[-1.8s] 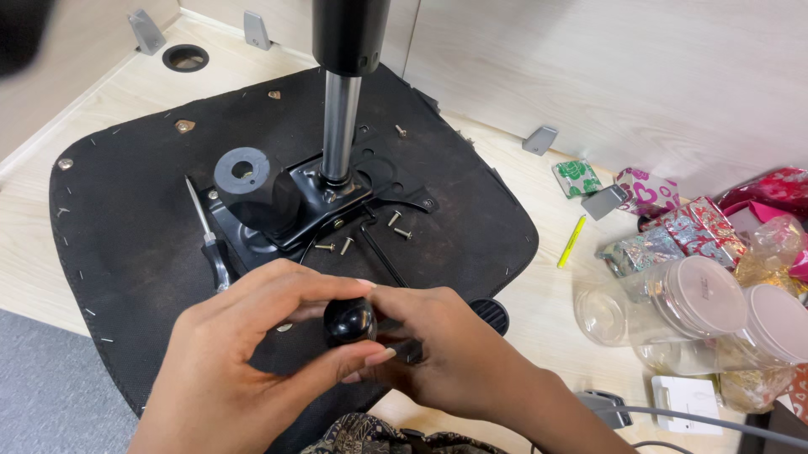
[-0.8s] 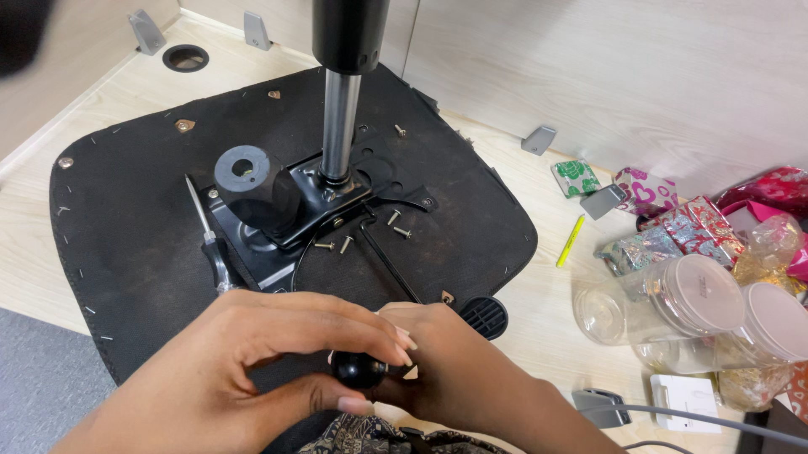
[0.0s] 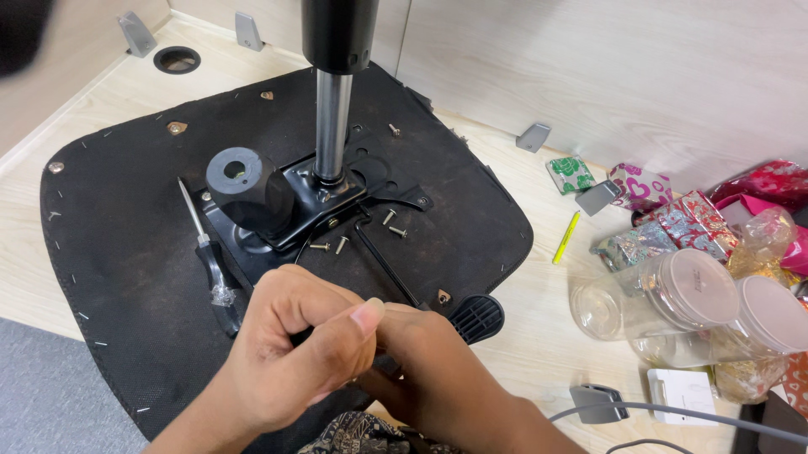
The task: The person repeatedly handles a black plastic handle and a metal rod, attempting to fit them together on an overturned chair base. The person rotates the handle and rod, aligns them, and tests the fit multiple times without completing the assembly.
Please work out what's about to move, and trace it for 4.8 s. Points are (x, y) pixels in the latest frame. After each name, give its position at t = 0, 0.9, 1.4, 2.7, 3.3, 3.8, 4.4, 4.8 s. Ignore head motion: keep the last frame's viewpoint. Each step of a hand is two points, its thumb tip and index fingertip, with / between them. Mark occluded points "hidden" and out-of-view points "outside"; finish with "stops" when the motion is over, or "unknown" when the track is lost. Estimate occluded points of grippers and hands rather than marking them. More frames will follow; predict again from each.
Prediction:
black-handled screwdriver with rounded glossy end: (307, 338) (330, 366) (326, 311) (349, 304) (362, 311) (362, 309) (357, 291) (363, 290)
small dark metal part: hidden (384, 362) (379, 355) (383, 354) (401, 357) (413, 341) (389, 346) (395, 331)
left hand: (367, 306)/(312, 384) (336, 282)/(342, 361) (374, 248)/(383, 313) (384, 305)/(322, 306) (409, 330)/(352, 309) (401, 342)/(349, 299) (383, 298)/(321, 305) (388, 303)/(328, 301)
right hand: (348, 377)/(352, 347) (345, 399)/(344, 376) (355, 379)/(358, 342) (331, 369)/(327, 321) (332, 371)/(340, 331) (349, 362)/(354, 329) (368, 353)/(352, 339) (352, 344)/(346, 317)

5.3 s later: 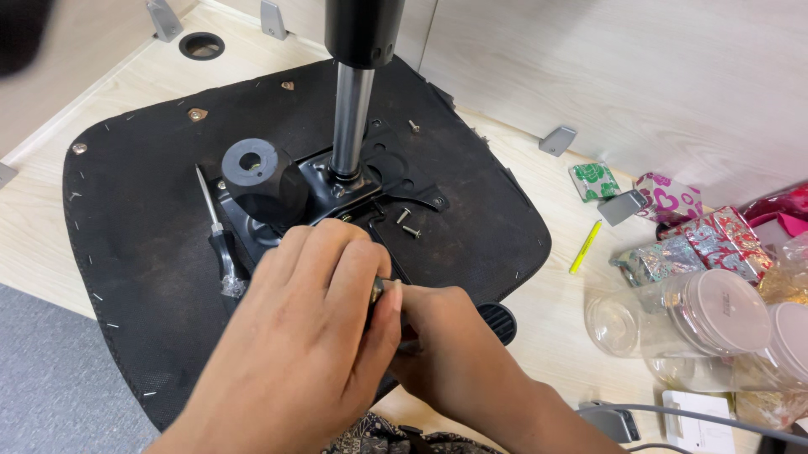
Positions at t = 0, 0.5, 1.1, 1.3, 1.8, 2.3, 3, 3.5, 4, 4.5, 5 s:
black-handled screwdriver with rounded glossy end: (375, 291) (352, 303) (345, 307) (365, 312) (360, 337) (366, 339) (370, 336) (363, 337) (363, 334) (353, 301) (350, 310)
small dark metal part: (408, 344) (401, 355) (401, 359) (408, 366) (389, 362) (392, 362) (393, 359) (396, 359) (393, 359) (400, 368) (399, 367)
left hand: (400, 289)/(376, 276) (398, 270)/(387, 306) (412, 272)/(379, 347) (435, 315)/(375, 371) (357, 243)/(365, 302) (380, 242)/(381, 312) (384, 240)/(386, 308) (387, 246)/(382, 312) (387, 245)/(384, 309) (412, 277)/(378, 341) (404, 266)/(396, 322)
right hand: (370, 344)/(366, 317) (374, 358)/(362, 327) (362, 364)/(363, 340) (367, 367)/(365, 361) (360, 380)/(358, 330) (362, 374)/(375, 336) (359, 370)/(377, 333) (359, 378)/(376, 338) (356, 376)/(380, 343) (361, 387)/(368, 348) (361, 378)/(361, 337)

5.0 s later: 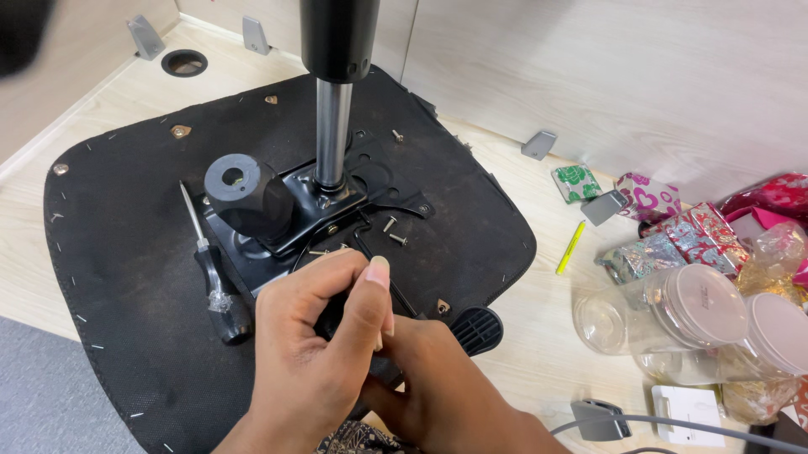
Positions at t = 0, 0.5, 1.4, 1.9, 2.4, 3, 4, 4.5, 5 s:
black-handled screwdriver with rounded glossy end: (333, 318) (342, 331) (337, 329) (342, 342) (345, 338) (344, 339) (353, 317) (363, 329) (361, 338)
left hand: (383, 271)/(378, 327) (406, 293)/(373, 340) (389, 276)/(377, 329) (403, 293)/(369, 345) (413, 301)/(371, 348) (419, 326)/(351, 352) (415, 270)/(395, 312) (386, 270)/(388, 295) (415, 259)/(399, 322)
right hand: (348, 384)/(347, 344) (361, 377)/(366, 356) (347, 433)/(368, 320) (352, 423)/(342, 374) (351, 421)/(364, 343) (352, 391)/(373, 348) (366, 385)/(360, 353) (364, 381)/(359, 342) (367, 381)/(369, 364)

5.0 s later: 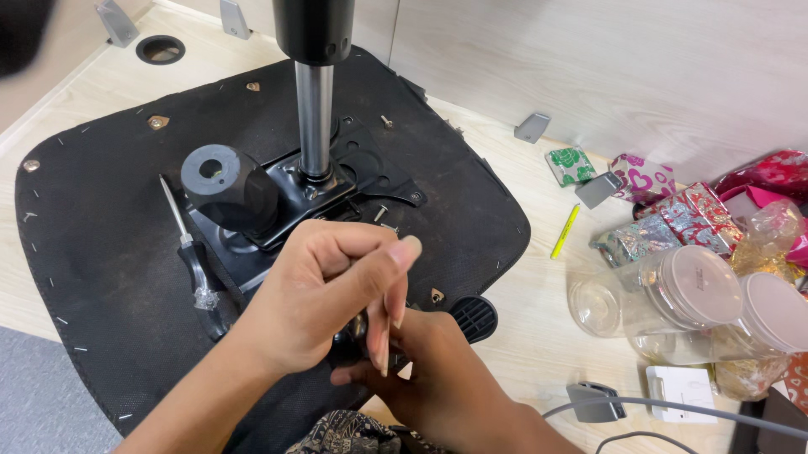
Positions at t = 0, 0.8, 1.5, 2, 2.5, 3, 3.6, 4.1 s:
black-handled screwdriver with rounded glossy end: (352, 328) (356, 302) (357, 328) (327, 304) (335, 306) (327, 298) (339, 304) (350, 315)
left hand: (405, 244)/(390, 310) (435, 281)/(412, 313) (366, 225)/(376, 266) (371, 239)/(371, 259) (399, 265)/(399, 284) (383, 241)/(374, 286) (398, 251)/(381, 256) (411, 298)/(332, 303)
right hand: (360, 371)/(363, 354) (367, 369)/(371, 345) (348, 367)/(349, 331) (348, 370)/(341, 323) (346, 358)/(353, 309) (350, 368)/(349, 337) (348, 366)/(356, 309) (339, 360)/(354, 323)

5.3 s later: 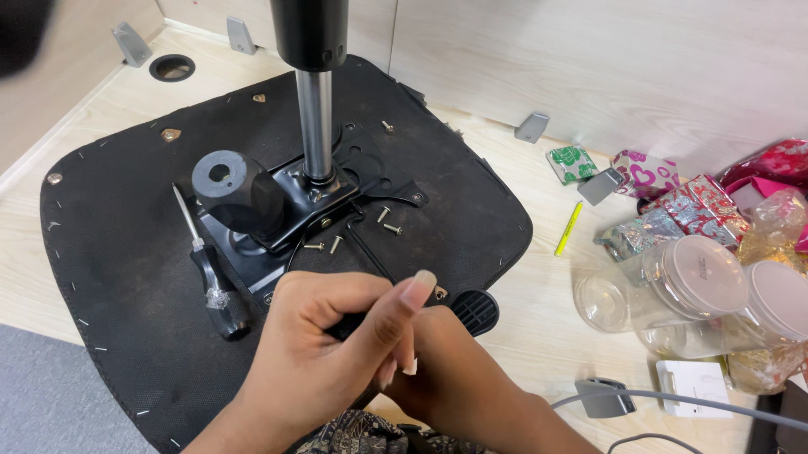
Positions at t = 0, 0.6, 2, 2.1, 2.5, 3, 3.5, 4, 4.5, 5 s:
black-handled screwdriver with rounded glossy end: (346, 325) (352, 337) (354, 323) (316, 311) (306, 303) (338, 330) (341, 340) (352, 325) (330, 305) (329, 305)
left hand: (422, 285)/(403, 358) (370, 242)/(373, 302) (356, 243)/(358, 265) (372, 249)/(371, 282) (355, 241)/(348, 290) (351, 252)/(357, 271) (335, 250)/(346, 274) (358, 237)/(369, 266) (378, 253)/(377, 257) (375, 250)/(375, 263)
right hand: (376, 369)/(382, 364) (342, 371)/(342, 331) (345, 362)/(356, 318) (341, 364)/(343, 304) (340, 367)/(336, 319) (332, 363)/(351, 322) (335, 384)/(336, 343) (341, 369)/(345, 331) (357, 361)/(356, 312) (351, 367)/(348, 310)

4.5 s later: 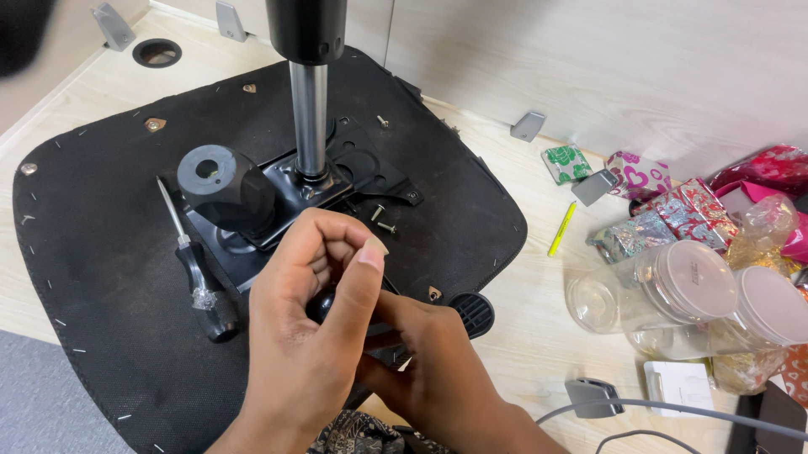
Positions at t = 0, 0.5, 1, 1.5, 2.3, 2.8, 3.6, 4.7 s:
black-handled screwdriver with rounded glossy end: (323, 305) (322, 306) (325, 308) (317, 302) (316, 300) (333, 304) (321, 309) (352, 312)
small dark metal part: (390, 356) (386, 359) (387, 360) (384, 357) (376, 354) (385, 352) (382, 358) (382, 373)
left hand: (373, 254)/(373, 257) (370, 250)/(370, 263) (372, 257)/(373, 262) (363, 250)/(370, 277) (367, 234)/(362, 266) (385, 266)/(378, 285) (374, 250)/(369, 293) (431, 308)/(383, 353)
right hand: (349, 362)/(349, 312) (343, 368)/(341, 311) (345, 368)/(342, 310) (339, 369)/(339, 323) (344, 369)/(343, 309) (343, 355)/(348, 301) (347, 368)/(346, 310) (342, 387)/(362, 363)

